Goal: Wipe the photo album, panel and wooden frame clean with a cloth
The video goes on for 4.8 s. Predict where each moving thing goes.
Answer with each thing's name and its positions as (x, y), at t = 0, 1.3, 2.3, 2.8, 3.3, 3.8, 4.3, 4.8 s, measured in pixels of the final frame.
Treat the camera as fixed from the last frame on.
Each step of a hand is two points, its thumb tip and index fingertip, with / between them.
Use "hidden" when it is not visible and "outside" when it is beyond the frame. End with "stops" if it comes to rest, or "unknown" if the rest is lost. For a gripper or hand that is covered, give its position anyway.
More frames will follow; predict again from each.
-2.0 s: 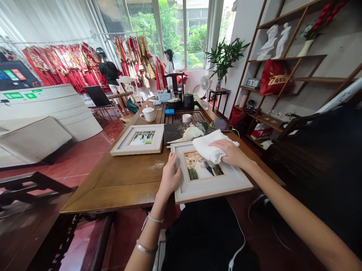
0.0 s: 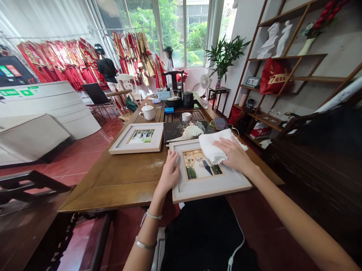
white cloth: (218, 146) (214, 151) (214, 150) (231, 162) (217, 151) (228, 178) (217, 140) (204, 163)
right hand: (223, 158)/(212, 146) (221, 164)/(206, 153) (217, 163)/(203, 155) (239, 177)/(221, 162) (219, 163)/(203, 151) (248, 197)/(219, 181) (216, 150)/(207, 138) (211, 178)/(191, 167)

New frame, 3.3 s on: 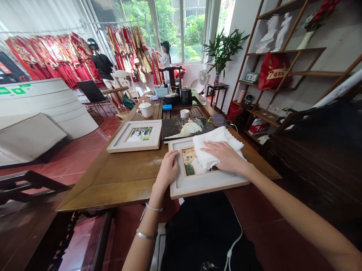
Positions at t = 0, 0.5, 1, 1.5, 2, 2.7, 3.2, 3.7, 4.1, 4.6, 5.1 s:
white cloth: (215, 147) (227, 173) (216, 136) (203, 159) (215, 174) (192, 153) (212, 185) (223, 150) (214, 139) (237, 173) (215, 139)
left hand: (174, 161)/(181, 153) (174, 161)/(181, 153) (174, 161)/(181, 155) (174, 162)/(180, 153) (174, 162)/(180, 153) (170, 152)/(173, 144) (178, 154)/(181, 151) (182, 159)/(183, 153) (177, 159)/(181, 153) (174, 161)/(179, 149) (174, 161)/(179, 151)
right hand: (217, 159)/(201, 147) (246, 191)/(217, 177) (214, 146)/(205, 134) (210, 174)/(190, 164) (224, 191)/(202, 178) (192, 163)/(173, 156) (225, 197)/(194, 192) (231, 163)/(211, 153) (219, 150)/(205, 142) (256, 188)/(224, 174) (220, 151)/(204, 142)

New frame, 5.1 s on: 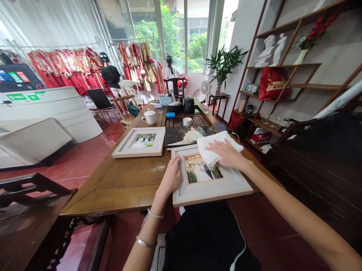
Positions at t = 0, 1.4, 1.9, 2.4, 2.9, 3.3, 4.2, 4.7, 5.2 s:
white cloth: (217, 148) (207, 154) (224, 184) (211, 153) (202, 165) (215, 188) (200, 156) (213, 184) (196, 151)
right hand: (222, 160)/(206, 150) (208, 165)/(192, 157) (248, 200)/(211, 188) (212, 164)/(196, 155) (209, 177)/(187, 169) (242, 204)/(203, 195) (204, 169)/(185, 161) (232, 195)/(201, 189) (200, 161)/(184, 153)

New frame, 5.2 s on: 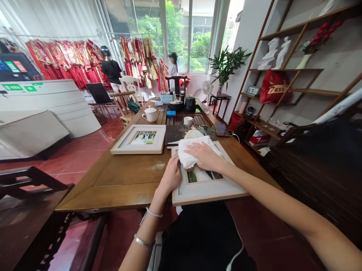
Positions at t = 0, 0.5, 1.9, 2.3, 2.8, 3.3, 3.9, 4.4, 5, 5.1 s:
white cloth: (197, 151) (197, 170) (235, 174) (231, 170) (216, 149) (217, 179) (212, 149) (211, 183) (207, 189) (206, 189)
left hand: (178, 165)/(184, 156) (177, 161)/(177, 151) (178, 166)/(181, 154) stops
right hand: (201, 161)/(185, 152) (204, 182)/(183, 176) (252, 191)/(224, 181) (245, 186)/(220, 174) (219, 163)/(202, 152) (233, 198)/(208, 183) (212, 161)/(202, 149) (227, 202)/(203, 190) (216, 211)/(193, 192) (210, 212)/(187, 190)

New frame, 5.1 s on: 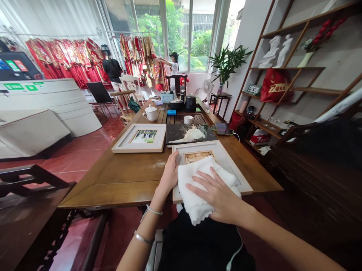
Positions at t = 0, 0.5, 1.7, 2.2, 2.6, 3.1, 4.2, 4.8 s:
white cloth: (205, 187) (198, 165) (229, 170) (213, 141) (190, 146) (204, 181) (205, 182) (219, 151)
right hand: (209, 210)/(187, 188) (197, 179)/(182, 164) (235, 183)/(211, 176) (212, 151)/(203, 140) (193, 159)/(179, 151) (218, 195)/(192, 186) (226, 197)/(198, 188) (228, 163)/(211, 156)

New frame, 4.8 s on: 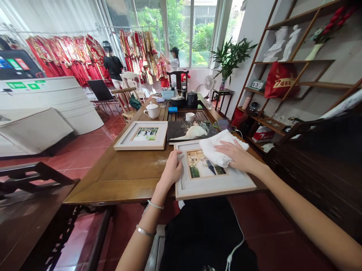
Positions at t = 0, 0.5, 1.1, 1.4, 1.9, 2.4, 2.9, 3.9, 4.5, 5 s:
white cloth: (221, 148) (225, 152) (220, 158) (198, 153) (206, 181) (237, 164) (218, 145) (221, 142) (228, 142) (244, 166)
left hand: (179, 162)/(183, 154) (179, 161)/(183, 154) (179, 160)/(182, 153) (179, 151)/(180, 148) (185, 154)/(187, 152) (184, 158)/(184, 150) (182, 159)/(183, 150) stops
right hand: (231, 160)/(213, 153) (238, 169)/(218, 160) (221, 172)/(203, 159) (197, 164)/(182, 154) (220, 196)/(189, 186) (249, 181)/(222, 169) (219, 158)/(204, 149) (223, 152)/(212, 142) (232, 154)/(218, 141) (253, 184)/(231, 174)

